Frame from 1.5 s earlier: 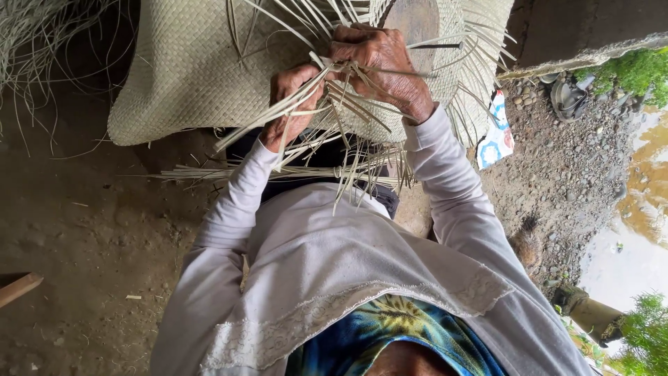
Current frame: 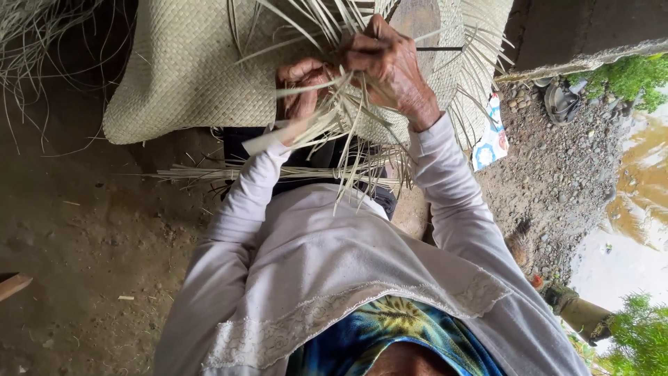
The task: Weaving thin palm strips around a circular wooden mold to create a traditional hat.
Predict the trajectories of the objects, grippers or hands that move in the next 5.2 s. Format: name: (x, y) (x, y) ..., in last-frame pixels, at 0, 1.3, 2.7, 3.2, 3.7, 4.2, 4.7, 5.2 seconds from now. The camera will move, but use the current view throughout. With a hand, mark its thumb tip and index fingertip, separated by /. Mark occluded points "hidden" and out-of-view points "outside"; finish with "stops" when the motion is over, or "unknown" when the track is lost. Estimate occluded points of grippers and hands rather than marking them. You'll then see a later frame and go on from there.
left hand: (315, 76)/(329, 72) (334, 65)/(333, 69) (369, 45)/(366, 32) (314, 54)/(327, 65) (314, 52)/(351, 53) (330, 54)/(344, 53) (347, 56)/(327, 68) (319, 99)/(323, 58)
right hand: (344, 57)/(352, 66) (347, 63)/(347, 71) (354, 47)/(362, 45) (348, 52)/(360, 40) (356, 30)/(364, 28) (355, 46)/(363, 46) (355, 38)/(373, 45) (358, 43)/(391, 51)

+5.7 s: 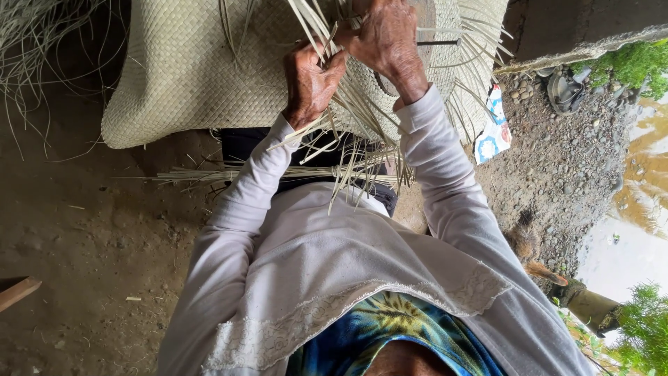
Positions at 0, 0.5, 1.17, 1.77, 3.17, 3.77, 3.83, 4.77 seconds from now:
left hand: (347, 52)/(337, 44) (336, 55)/(315, 68) (340, 38)/(312, 48) (332, 32)/(330, 34) (313, 61)/(317, 54) (318, 62)/(313, 56) (316, 68)/(312, 57) (307, 48)/(343, 49)
right hand: (336, 31)/(363, 8) (341, 30)/(365, 37) (343, 26)/(377, 42) (347, 31)/(370, 39) (352, 33)/(379, 38) (344, 36)/(343, 40) (345, 38)/(345, 38) (367, 39)/(374, 40)

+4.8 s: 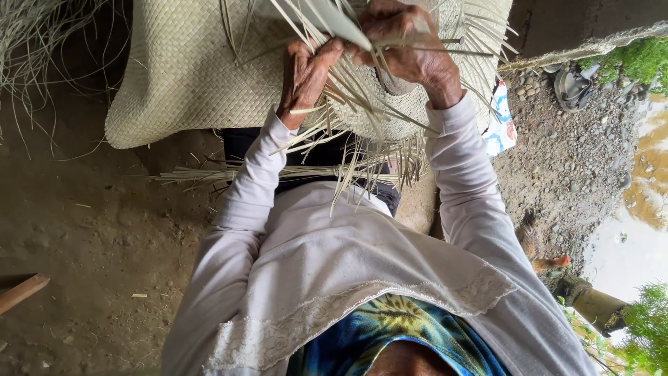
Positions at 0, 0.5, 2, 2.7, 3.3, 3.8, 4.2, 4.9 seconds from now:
left hand: (306, 46)/(342, 46) (334, 45)/(345, 37) (340, 46)/(335, 48) (349, 43)/(333, 44) (345, 40)/(338, 32) (332, 28)/(339, 14) (355, 36)/(325, 16) (336, 36)/(330, 18)
right hand: (365, 37)/(372, 38) (357, 21)/(363, 33) (353, 25)/(382, 34) (355, 21)/(384, 26) (358, 15)/(365, 14) (380, 9)/(369, 14) (367, 12)/(370, 14) (375, 5)/(362, 6)

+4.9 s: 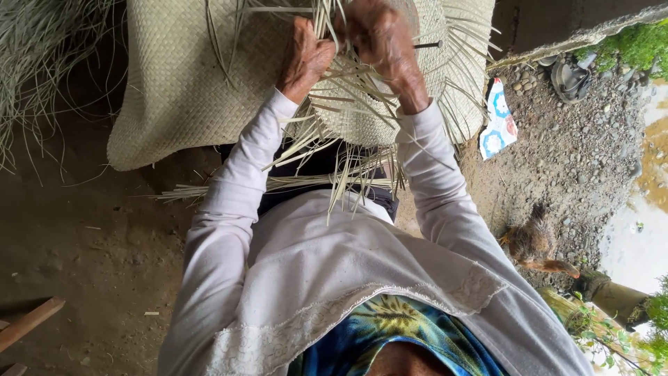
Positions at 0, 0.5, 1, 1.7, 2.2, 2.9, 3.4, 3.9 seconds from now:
left hand: (323, 48)/(316, 31) (289, 30)/(346, 41) (292, 85)/(303, 30) (358, 40)/(334, 42) (329, 40)/(317, 48) (309, 79)/(304, 79) (307, 84)/(305, 93) (306, 84)/(308, 96)
right hand: (354, 17)/(341, 19) (363, 120)/(356, 133) (366, 26)/(355, 24) (349, 29)/(351, 39) (327, 71)/(322, 76) (300, 110)/(275, 109) (346, 47)/(333, 28) (312, 71)/(309, 74)

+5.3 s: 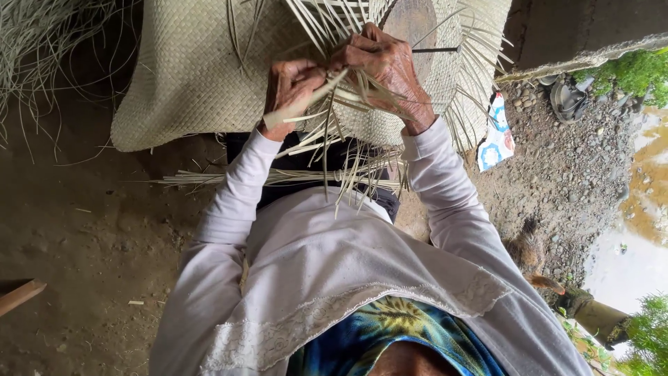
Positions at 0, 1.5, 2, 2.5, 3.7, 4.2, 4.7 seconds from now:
left hand: (309, 76)/(323, 74) (300, 69)/(311, 66) (332, 63)/(333, 66) (333, 57)/(332, 67) (309, 70)/(325, 51) (337, 54)/(336, 57) (317, 47)/(314, 52)
right hand: (344, 63)/(347, 58) (332, 54)/(337, 50) (341, 41)/(350, 37) (380, 54)/(375, 44) (348, 44)/(351, 35) (348, 35)/(357, 23) (372, 26)/(371, 23)

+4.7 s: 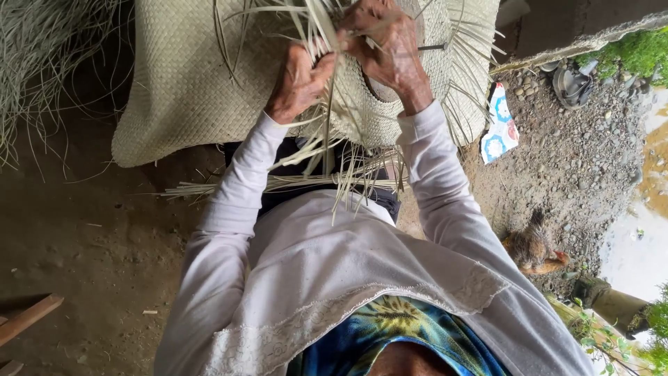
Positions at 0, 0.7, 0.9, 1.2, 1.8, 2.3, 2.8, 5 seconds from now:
left hand: (304, 55)/(301, 60) (330, 53)/(330, 60) (332, 54)/(321, 53) (325, 42)/(317, 41) (335, 50)/(337, 44) (329, 45)/(323, 54) (322, 48)/(333, 52) (324, 71)/(332, 29)
right hand: (353, 33)/(352, 30) (337, 24)/(342, 26) (333, 34)/(337, 28) (378, 48)/(375, 19) (353, 31)/(358, 38) (350, 23)/(359, 18) (354, 5)/(361, 11) (351, 33)/(361, 34)

